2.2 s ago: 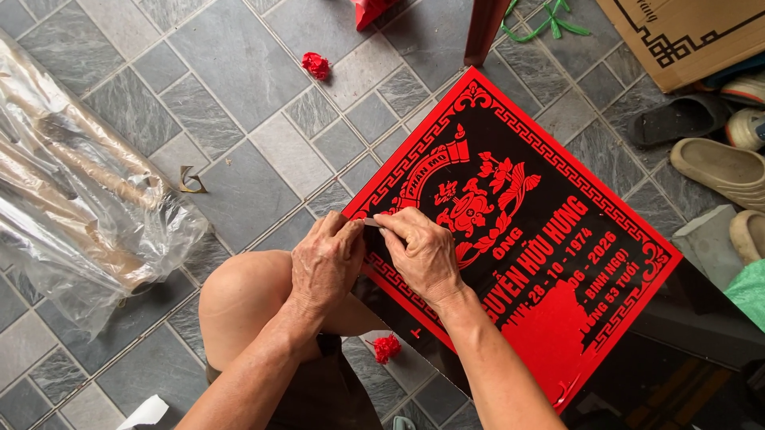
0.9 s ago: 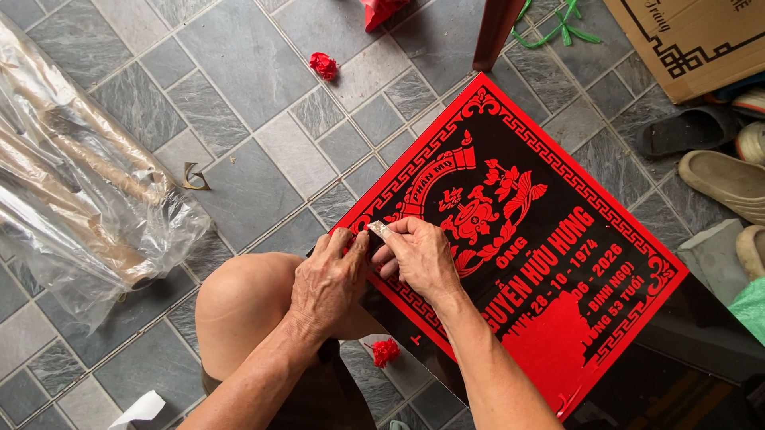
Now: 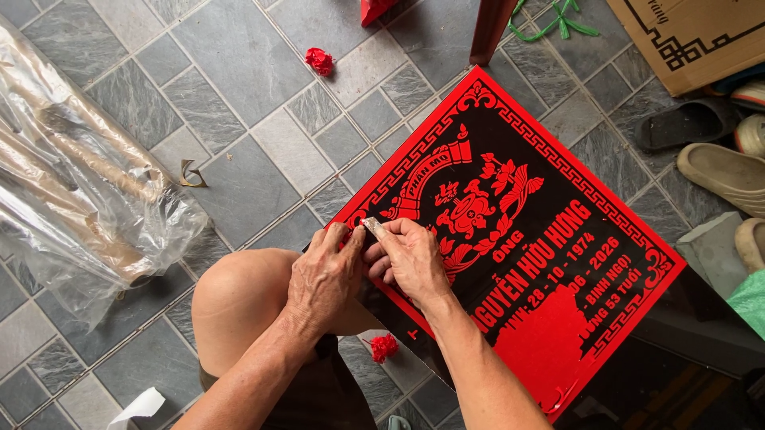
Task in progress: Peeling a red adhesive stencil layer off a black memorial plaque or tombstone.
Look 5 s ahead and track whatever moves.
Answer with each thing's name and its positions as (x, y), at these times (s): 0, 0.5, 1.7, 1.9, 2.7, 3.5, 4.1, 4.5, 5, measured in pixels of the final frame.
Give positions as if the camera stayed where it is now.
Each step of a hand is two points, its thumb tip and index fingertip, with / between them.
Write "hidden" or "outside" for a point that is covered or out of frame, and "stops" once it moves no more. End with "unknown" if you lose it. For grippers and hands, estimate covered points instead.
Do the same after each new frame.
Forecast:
left hand: (356, 256)/(360, 228) (356, 256)/(361, 228) (358, 240)/(352, 229) (359, 239)/(353, 227) (360, 233)/(353, 223) stops
right hand: (376, 225)/(374, 234) (376, 221)/(375, 230) (377, 244)/(367, 229) (377, 242)/(370, 227) (379, 235)/(374, 221) stops

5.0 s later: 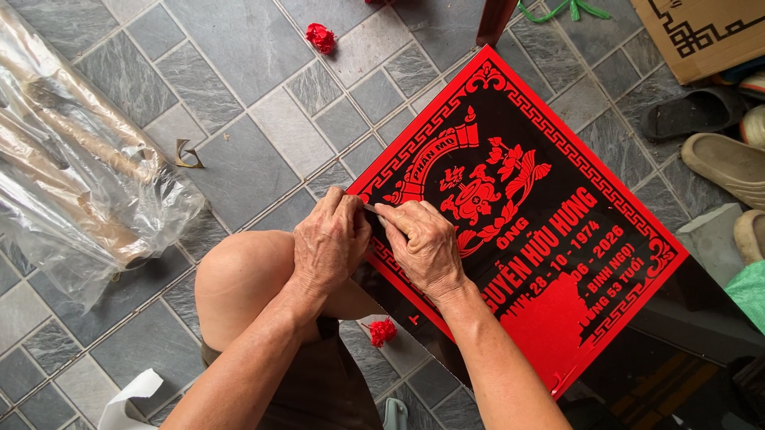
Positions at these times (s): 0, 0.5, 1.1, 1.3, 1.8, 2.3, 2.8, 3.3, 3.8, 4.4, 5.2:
small metal blade: (371, 208) (391, 197) (436, 251) (453, 257) (395, 225) (378, 210) (368, 211) (376, 210) stops
small wad of red vinyl scraps: hidden (342, 223) (330, 217) (327, 215) (318, 210) hidden hidden hidden hidden hidden hidden
left hand: (362, 215)/(356, 205) (350, 216)/(346, 205) (359, 256)/(361, 231) (359, 258)/(361, 233) (330, 206)/(327, 203) (327, 214)/(340, 193) (333, 217)/(350, 192) (339, 219)/(356, 194) (342, 217)/(364, 197) (338, 208)/(362, 198) (339, 208)/(362, 197)
right hand: (383, 219)/(378, 206) (403, 211)/(396, 197) (444, 266)/(440, 248) (457, 272)/(453, 255) (405, 232)/(401, 235) (382, 213)/(380, 229) (367, 210)/(370, 230) (379, 213)/(376, 226) stops

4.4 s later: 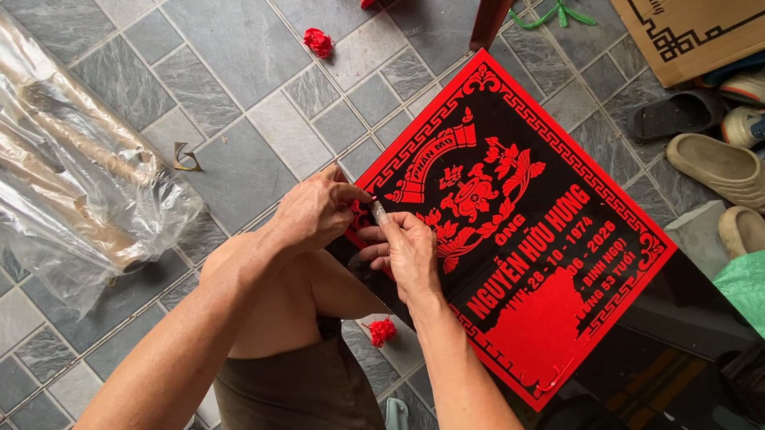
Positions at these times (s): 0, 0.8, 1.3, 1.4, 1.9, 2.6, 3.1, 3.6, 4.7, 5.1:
small metal blade: (379, 213) (380, 211) (380, 211) (380, 211) (380, 212) (379, 208) (381, 205) (380, 205) (441, 228) (426, 219)
left hand: (344, 210)/(367, 199) (345, 210)/(367, 199) (348, 211)/(366, 200) (348, 213)/(366, 201) (344, 210)/(365, 192) (344, 211)/(367, 197) (347, 207)/(368, 194) (344, 209)/(370, 194) (346, 228)/(374, 199) (335, 200)/(355, 194)
right hand: (385, 215)/(378, 223) (385, 216)/(380, 223) (385, 212)/(380, 221) (385, 212)/(379, 222) (384, 214)/(379, 224) (383, 210)/(378, 219) (386, 208)/(380, 215) (387, 207)/(381, 215) (450, 235)/(438, 241) (433, 233)/(428, 229)

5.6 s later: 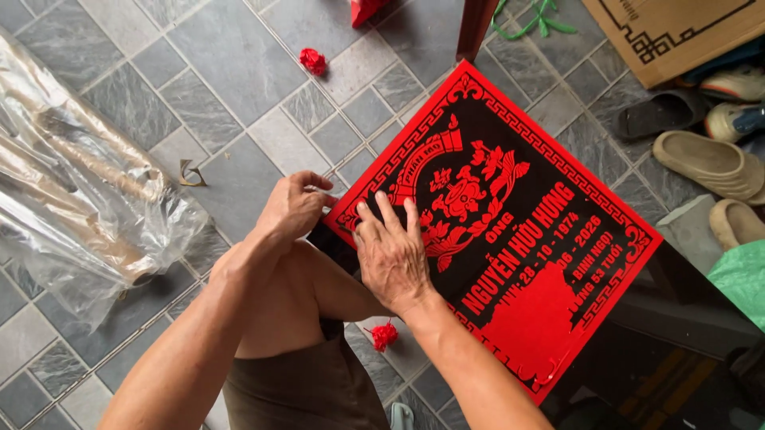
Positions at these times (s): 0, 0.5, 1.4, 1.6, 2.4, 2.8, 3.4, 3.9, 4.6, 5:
small metal blade: hidden hidden hidden (451, 347) (521, 330) (499, 370) (533, 376) (547, 392) (579, 404) (587, 397)
left hand: (327, 195)/(330, 184) (322, 195)/(330, 181) (318, 192)/(315, 179) (353, 257)/(354, 244) (479, 338)/(475, 334) (463, 362)/(466, 347) (485, 393)/(488, 383) (486, 392)/(490, 379) (555, 385)/(561, 368) (575, 366)/(570, 365)
right hand: (358, 234)/(363, 223) (350, 237)/(353, 229) (359, 267)/(363, 250) (460, 366)/(458, 360) (536, 343)/(521, 336) (511, 382)/(502, 378) (542, 387)/(529, 383) (552, 399)/(539, 399) (585, 415)/(573, 410) (595, 405)/(581, 399)

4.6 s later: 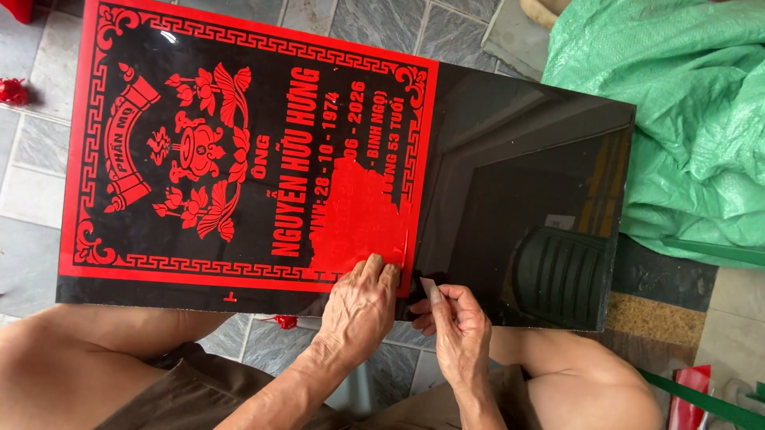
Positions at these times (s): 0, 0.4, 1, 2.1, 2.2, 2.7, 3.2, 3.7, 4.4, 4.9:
small metal blade: (428, 285) (427, 275) (430, 245) (410, 277) (409, 275) (405, 278) (406, 278) (408, 276) (409, 291) (410, 288)
left hand: (387, 285)/(390, 265) (379, 260)/(378, 262) (392, 235)/(389, 245) (374, 335)/(383, 312) (379, 333)/(383, 314) (382, 327)/(387, 300) (384, 314)/(389, 270) (386, 301)/(395, 270) (377, 324)/(385, 294) (383, 324)/(392, 282)
right hand: (434, 292)/(427, 294) (434, 278)/(425, 280) (439, 249)/(429, 251) (415, 279)/(410, 283) (415, 279)/(410, 282) (411, 280)/(406, 284) (409, 282)/(405, 286) (418, 280)/(407, 287) (414, 294)/(411, 298) (412, 292)/(410, 297)

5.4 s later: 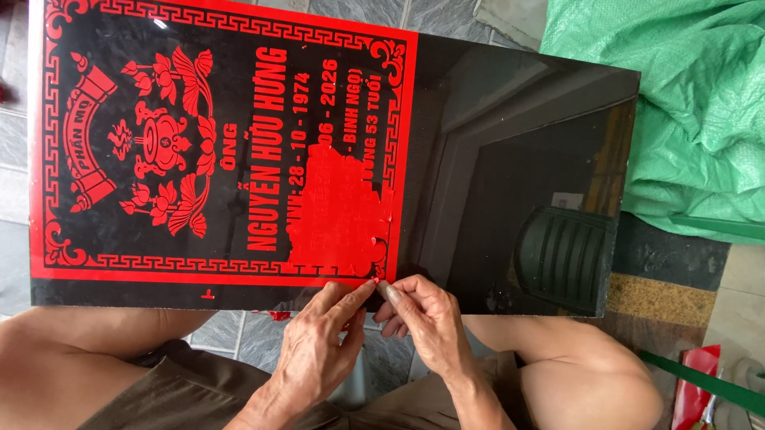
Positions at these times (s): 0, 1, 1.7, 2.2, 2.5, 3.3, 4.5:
small metal blade: (384, 288) (391, 252) (394, 257) (391, 257) (393, 255) (394, 255) (411, 245)
left hand: (358, 316)/(371, 279) (365, 257)/(361, 229) (373, 298)/(373, 256) (368, 295)/(370, 253) (366, 302)/(367, 264) (374, 297)/(375, 254) (370, 268)/(356, 243)
right hand: (395, 291)/(385, 296) (399, 258)/(395, 262) (394, 259)/(396, 265) (398, 260)/(391, 267) (395, 259)/(396, 265) (402, 258)/(396, 264) (414, 253)/(406, 259)

